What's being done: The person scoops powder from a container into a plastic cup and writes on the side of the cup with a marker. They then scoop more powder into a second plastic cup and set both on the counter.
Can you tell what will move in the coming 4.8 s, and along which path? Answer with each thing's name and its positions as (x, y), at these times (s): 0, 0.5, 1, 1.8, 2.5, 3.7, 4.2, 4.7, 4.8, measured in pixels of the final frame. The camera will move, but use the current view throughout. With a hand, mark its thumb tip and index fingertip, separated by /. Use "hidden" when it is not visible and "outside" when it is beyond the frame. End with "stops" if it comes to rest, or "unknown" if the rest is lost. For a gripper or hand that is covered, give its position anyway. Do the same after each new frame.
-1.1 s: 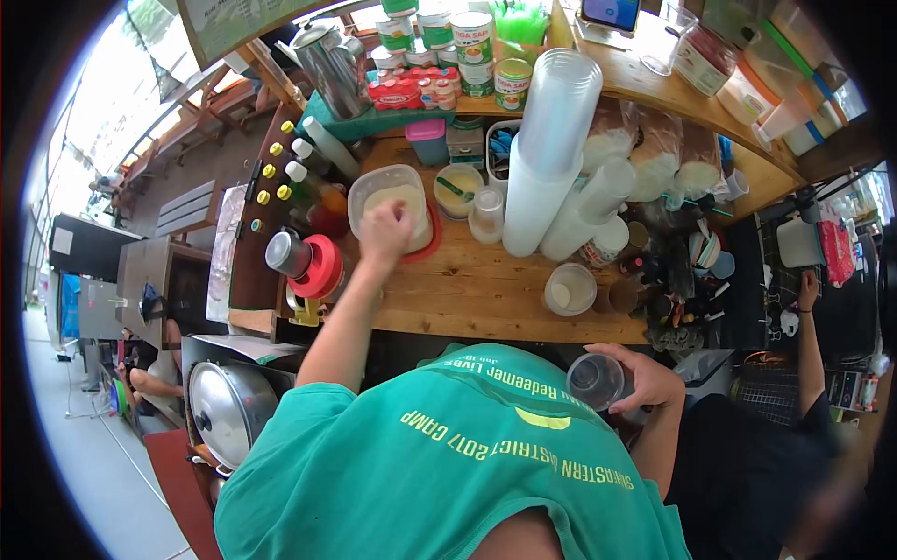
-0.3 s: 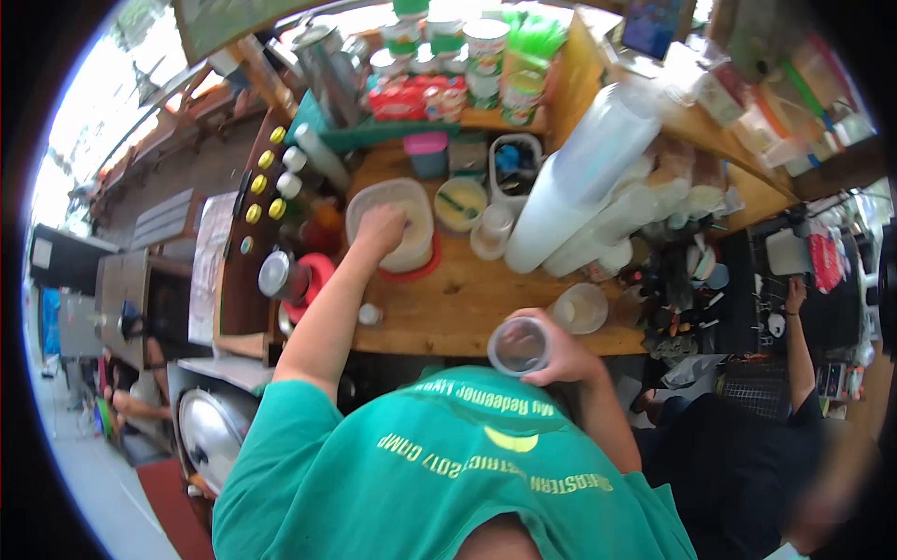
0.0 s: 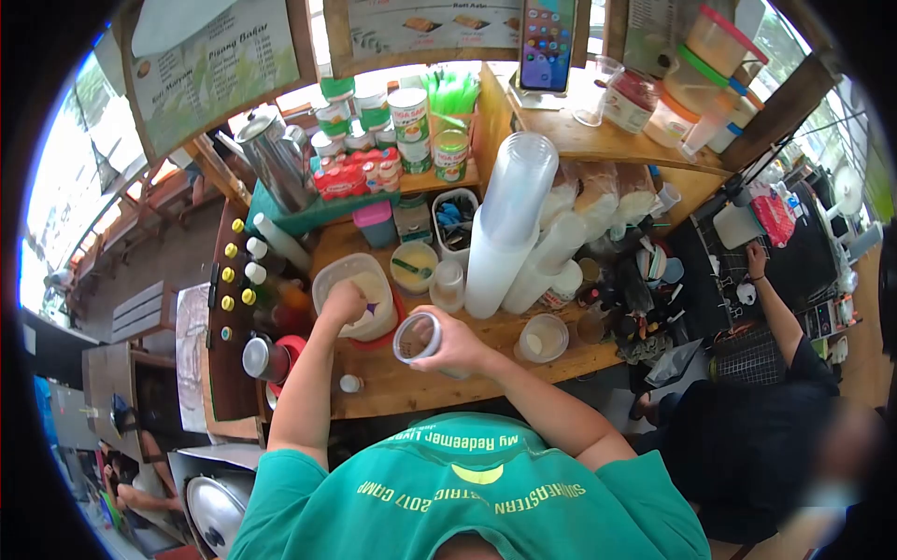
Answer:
purple plastic scoop: (370, 307) (349, 301) (367, 289) (365, 314) (351, 315) (355, 309) (362, 302) (376, 296) (375, 303)
clear plastic cup: (419, 339) (382, 310) (386, 316) (386, 312) (418, 348) (412, 365) stops
clear plastic cup: hidden hidden hidden hidden hidden (465, 365) (468, 358) (458, 328) (445, 316)
left hand: (361, 297)/(359, 301) (340, 300)/(344, 305) (358, 289)/(360, 286) (349, 307)/(353, 308) (431, 354)/(403, 318) (354, 308)/(342, 298) (347, 300)/(349, 301) (361, 292)/(361, 291) (364, 296)/(364, 298)
right hand: (414, 365)/(414, 312) (376, 337)/(386, 283) (379, 339)/(389, 289) (377, 333)/(391, 281) (412, 374)/(411, 320) (446, 373)/(463, 334) (449, 364)/(470, 327) (436, 335)/(464, 294) (424, 328)/(452, 282)

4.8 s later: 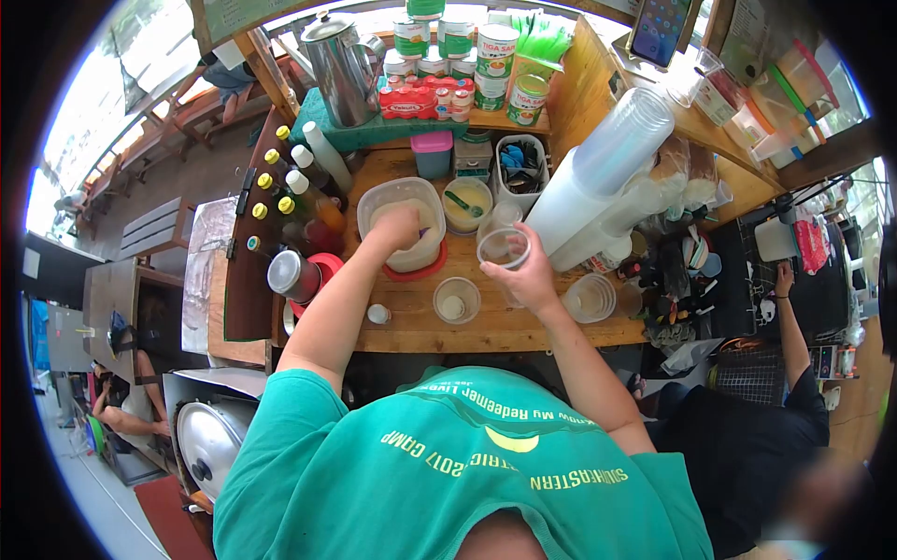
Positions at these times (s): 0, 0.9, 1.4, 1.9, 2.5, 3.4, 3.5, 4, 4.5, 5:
purple plastic scoop: (422, 232) (420, 238) (410, 228) (417, 221) (404, 222) (394, 224) (394, 224) (394, 224) (394, 224) hidden
clear plastic cup: (455, 301) (455, 301) (455, 301) (455, 301) (455, 301) (455, 301) (455, 301) (466, 304) (469, 302) (548, 405)
clear plastic cup: (505, 255) (458, 233) (447, 230) (454, 233) (451, 233) (490, 247) (474, 269) (468, 300) (469, 300) (541, 394)
short stack of clear plastic cups: (589, 298) (589, 298) (589, 298) (589, 298) (589, 298) (589, 298) (589, 298) (589, 298) (591, 297) (583, 395)
left hand: (411, 224)/(410, 226) (408, 227)/(406, 230) (395, 225)/(399, 231) (411, 215)/(414, 213) (393, 214)/(394, 220) (399, 266)/(399, 239) (425, 311)/(421, 268) (474, 321)/(461, 277) (476, 323)/(469, 279) (529, 443)/(528, 332)
right hand: (482, 263)/(516, 222) (440, 254)/(466, 199) (427, 253)/(449, 200) (459, 243)/(487, 193) (430, 255)/(456, 204) (495, 269)/(510, 194) (471, 298)/(482, 223) (465, 325)/(484, 271) (568, 305)/(597, 293) (560, 405)/(596, 372)

